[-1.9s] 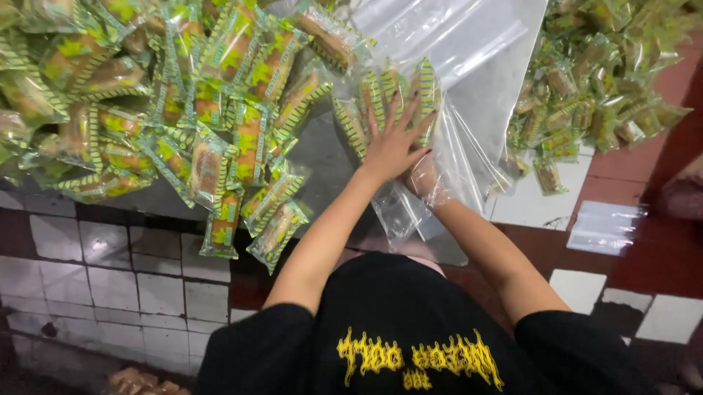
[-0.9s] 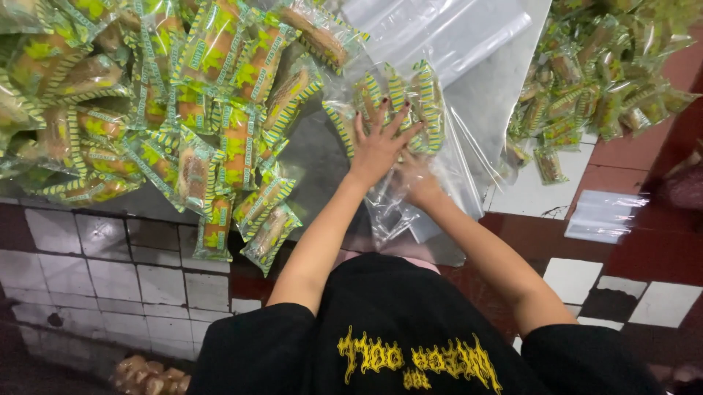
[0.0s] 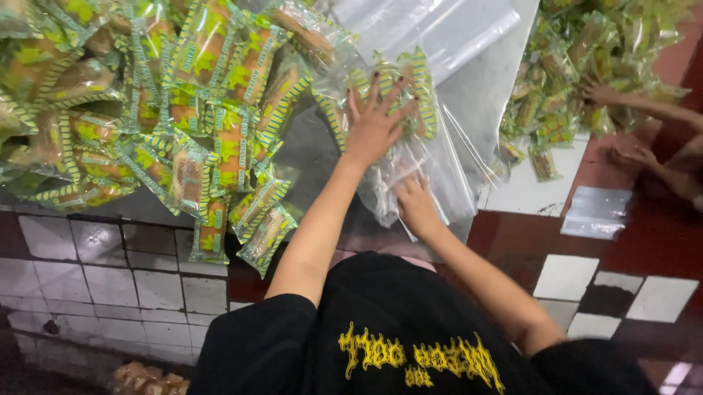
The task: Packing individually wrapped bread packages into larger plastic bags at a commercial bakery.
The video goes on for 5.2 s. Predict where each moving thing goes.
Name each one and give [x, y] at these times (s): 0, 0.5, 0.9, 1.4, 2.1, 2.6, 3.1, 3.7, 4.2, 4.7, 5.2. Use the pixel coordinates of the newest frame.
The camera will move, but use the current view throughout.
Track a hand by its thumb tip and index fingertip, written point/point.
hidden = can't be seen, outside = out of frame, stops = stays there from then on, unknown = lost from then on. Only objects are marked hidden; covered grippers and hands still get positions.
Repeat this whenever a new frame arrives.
large clear plastic bag: [384, 134] [391, 110] [400, 115] [400, 105] [385, 125] [386, 125] [404, 135] [404, 129] [410, 117] [409, 122] [396, 117]
green wrapped bread packet: [333, 121] [351, 130] [358, 125] [355, 110] [342, 135] stops
green wrapped bread packet: [360, 93] [367, 120] [367, 120] [367, 120] [367, 120] [367, 120] [367, 120] [367, 120] [367, 120] [356, 108] [344, 95]
green wrapped bread packet: [387, 82] [385, 85] [385, 85] [385, 85] [385, 85] [385, 85] [385, 85] [385, 85] [385, 85] [411, 84] [392, 67]
green wrapped bread packet: [421, 93] [412, 58] [423, 64] [402, 70] [402, 70] [402, 70] [402, 70] [402, 70] [402, 70] [411, 59] [406, 52]
green wrapped bread packet: [230, 149] [230, 149] [230, 149] [230, 149] [230, 149] [394, 188] [535, 228] [432, 160] [400, 117] [400, 120] [367, 93]
left hand: [401, 125]/[418, 103] [453, 134]/[447, 135] [372, 149]/[337, 131] [382, 147]/[365, 139] [328, 163]/[329, 155] [378, 200]/[389, 185] [441, 201]/[473, 185] [342, 80]/[347, 78] [366, 80]/[361, 52] [393, 101]/[405, 66] [412, 121]/[419, 82]
right hand: [395, 199]/[385, 185] [438, 119]/[441, 114] [417, 124]/[423, 117] [398, 134]/[402, 113] [384, 162]/[378, 145] [492, 259]/[497, 178] [543, 255]/[563, 240] [446, 182]/[454, 170] [421, 147]/[432, 122] [426, 148]/[441, 135] [397, 122]/[397, 118]

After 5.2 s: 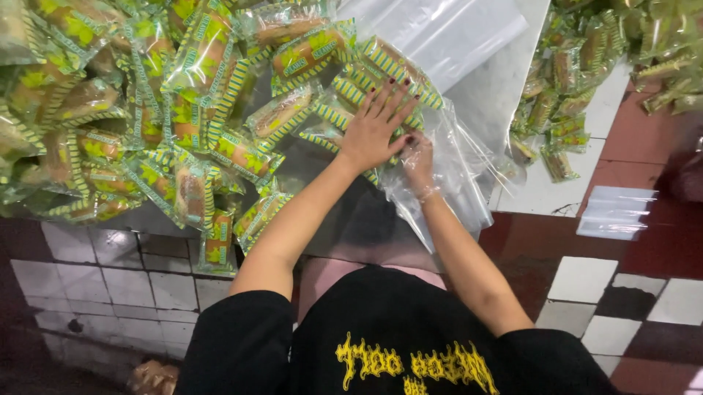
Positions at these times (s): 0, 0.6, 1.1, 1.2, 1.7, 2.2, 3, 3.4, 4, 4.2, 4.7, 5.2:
green wrapped bread packet: [335, 148] [335, 148] [335, 148] [335, 148] [337, 149] [339, 151] [334, 148] [342, 159] [342, 157] [340, 156] [329, 161] [331, 177]
green wrapped bread packet: [341, 117] [331, 116] [329, 120] [327, 120] [354, 142] [354, 142] [354, 142] [370, 153] [333, 134] [322, 129] [312, 130] [342, 158]
green wrapped bread packet: [402, 72] [398, 69] [397, 72] [396, 73] [396, 76] [396, 76] [396, 76] [396, 76] [399, 81] [389, 78] stops
green wrapped bread packet: [368, 106] [363, 107] [359, 108] [358, 109] [371, 114] [371, 114] [371, 114] [384, 125] hidden hidden hidden [358, 127]
left hand: [412, 137]/[419, 99] [415, 115]/[413, 71] [414, 115]/[412, 75] [412, 116]/[411, 75] [364, 128]/[350, 104] [356, 151]/[332, 160] [361, 153]/[354, 157] [378, 124]/[380, 107] [410, 132]/[414, 88] [415, 131]/[418, 87] [401, 135]/[396, 93] [287, 137]/[261, 110]
right hand: [399, 136]/[399, 131] [406, 114]/[409, 99] [403, 164]/[394, 145] [399, 151]/[398, 158] [398, 171]/[415, 164] [383, 177]/[384, 170] [372, 169]/[382, 174] [411, 163]/[415, 153] [413, 128]/[443, 93] [408, 124]/[432, 87] [395, 139]/[418, 103] [498, 224]/[488, 213]

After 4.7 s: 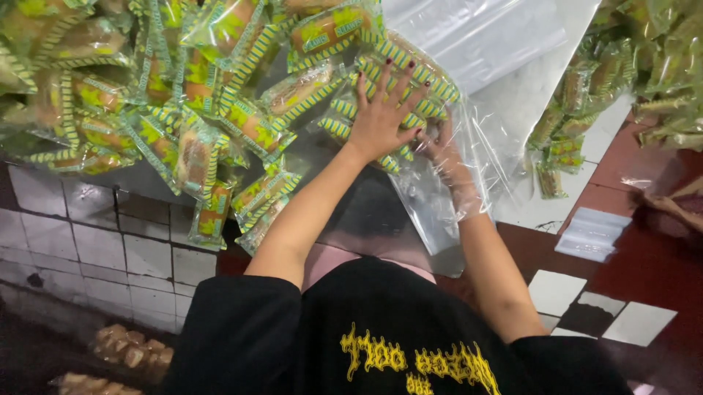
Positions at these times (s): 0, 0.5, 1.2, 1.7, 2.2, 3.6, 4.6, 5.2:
green wrapped bread packet: [358, 145] [362, 165] stops
green wrapped bread packet: [346, 110] [376, 137] stops
green wrapped bread packet: [301, 92] [301, 96] [404, 232] [389, 223] [435, 219] [469, 143] [532, 136] [573, 268]
green wrapped bread packet: [198, 157] [198, 157] [198, 157] [198, 157] [340, 140] [439, 148] [491, 155] [642, 274]
green wrapped bread packet: [333, 32] [333, 32] [333, 32] [333, 32] [333, 32] [417, 117] [449, 137] [680, 308]
green wrapped bread packet: [225, 26] [225, 26] [225, 26] [225, 26] [225, 26] [225, 26] [414, 147] [650, 323]
left hand: [424, 130]/[429, 85] [308, 112]/[284, 79] [374, 257]/[390, 204] [374, 243]/[358, 179] [317, 154]/[313, 143] [369, 127]/[433, 120] [351, 179]/[415, 142] [384, 108]/[389, 56]
right hand: [417, 132]/[446, 99] [506, 232]/[497, 221] [463, 326]/[423, 319] [407, 242]/[398, 255] [451, 220]/[419, 230] [520, 204]/[462, 178] [499, 212]/[502, 177] [677, 391]/[673, 318]

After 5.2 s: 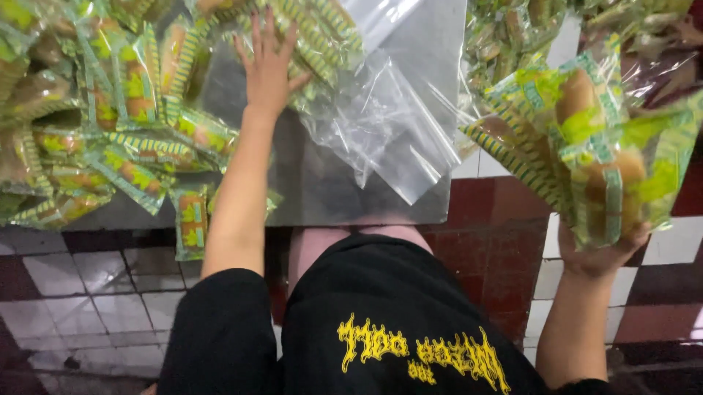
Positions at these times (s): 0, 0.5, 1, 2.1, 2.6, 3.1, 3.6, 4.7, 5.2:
large clear plastic bag: [330, 77] [329, 80] [325, 89] [326, 95] [318, 94] [317, 97] [314, 101] [301, 99] [302, 105]
green wrapped bread packet: [335, 24] [337, 52] stops
green wrapped bread packet: [522, 154] [545, 163] [552, 178] [405, 154] [395, 151] [398, 131] [376, 131] [365, 139] [369, 155]
green wrapped bread packet: [582, 132] [520, 166] [531, 189] [385, 180] [372, 180] [377, 160] [351, 161] [334, 154] [344, 157]
green wrapped bread packet: [648, 165] [557, 201] [564, 222] [408, 193] [385, 199] [391, 163] [362, 158] [336, 133] [311, 152]
green wrapped bread packet: [599, 170] [537, 222] [539, 242] [421, 227] [399, 223] [394, 179] [365, 172] [326, 157] [313, 188]
left hand: [311, 72]/[295, 19] [390, 124]/[353, 105] [401, 150]/[392, 135] [355, 164]/[334, 142] [316, 152]/[320, 150] [338, 189]/[325, 159] [318, 171]/[318, 176] [309, 167]/[308, 176] [365, 132]/[365, 116]
right hand: [646, 226]/[626, 163] [613, 236]/[593, 182] [577, 249]/[568, 200] [440, 215]/[436, 191] [413, 219]/[405, 191] [413, 179]/[422, 168] [373, 178]/[381, 163] [334, 182]/[343, 163] [347, 222]/[347, 204]

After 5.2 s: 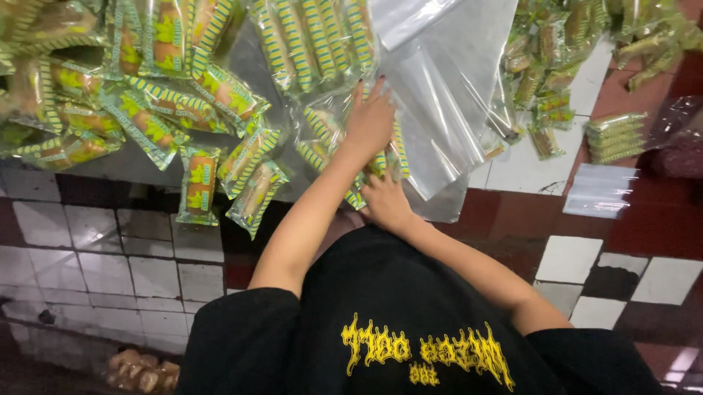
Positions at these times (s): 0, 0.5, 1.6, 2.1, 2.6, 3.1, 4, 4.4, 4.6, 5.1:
large clear plastic bag: [335, 82] [361, 68] [364, 69] [364, 59] [369, 65] [371, 66] [367, 62] stops
green wrapped bread packet: [395, 143] [411, 97] [408, 82] [408, 82] [415, 84] [419, 88] [415, 73] [411, 62] stops
green wrapped bread packet: [376, 137] [386, 94] [384, 90] [383, 82] [387, 86] [393, 92] [384, 71] stops
green wrapped bread packet: [335, 132] [357, 106] [357, 94] [356, 87] [361, 89] [364, 95] [369, 102] [362, 88] stops
green wrapped bread packet: [330, 170] [340, 137] [332, 112] [335, 106] [340, 108] [340, 108] [344, 111] [344, 111] [343, 110] [356, 118]
left hand: [396, 119]/[398, 102] [366, 165]/[328, 128] [358, 157]/[340, 127] [384, 165]/[371, 131] [385, 118]/[424, 94] [400, 111]/[422, 95] [372, 146]/[336, 112] [369, 153]/[339, 134] [365, 151]/[336, 131] [281, 151]/[249, 134]
right hand: [359, 209]/[362, 191] [366, 168]/[381, 158] [372, 159]/[367, 139] [374, 158]/[365, 131] [386, 160]/[377, 148] [389, 164]/[379, 156] [401, 134]/[412, 115] [384, 139]/[384, 127] [388, 144]/[381, 137] [397, 162]/[387, 152]

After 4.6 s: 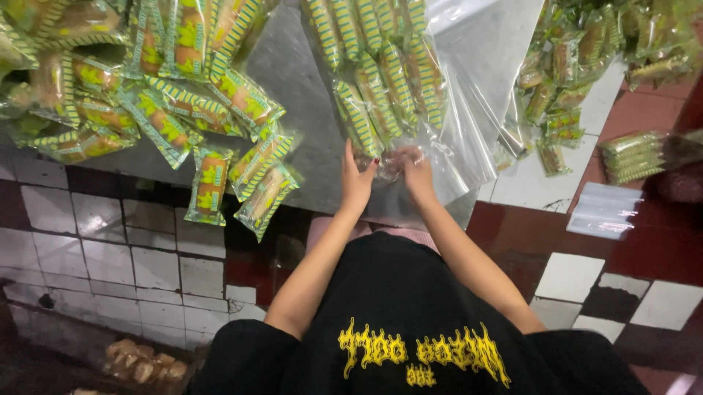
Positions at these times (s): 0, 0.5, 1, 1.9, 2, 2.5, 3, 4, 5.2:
large clear plastic bag: [381, 68] [385, 70] [377, 66] [381, 74] [386, 71] [382, 66] [388, 68] [376, 52] [371, 61]
green wrapped bread packet: [357, 118] [370, 128] [356, 100] stops
green wrapped bread packet: [261, 159] [263, 157] [274, 141] [448, 188] [447, 176] [448, 192] [439, 158] [425, 105] [408, 93]
left hand: [376, 160]/[347, 138] [292, 155]/[261, 137] [290, 151]/[265, 132] [403, 177]/[422, 156] [404, 176]/[424, 153] [399, 154]/[405, 146] [399, 149]/[404, 133] [390, 23]/outside [417, 97]/[420, 59]
right hand: [399, 154]/[392, 146] [407, 173]/[397, 162] [379, 161]/[375, 132] [457, 215]/[464, 190] [448, 201]/[459, 177] [451, 213]/[461, 192] [443, 186]/[451, 169] [437, 134]/[437, 113] [413, 126]/[421, 114]

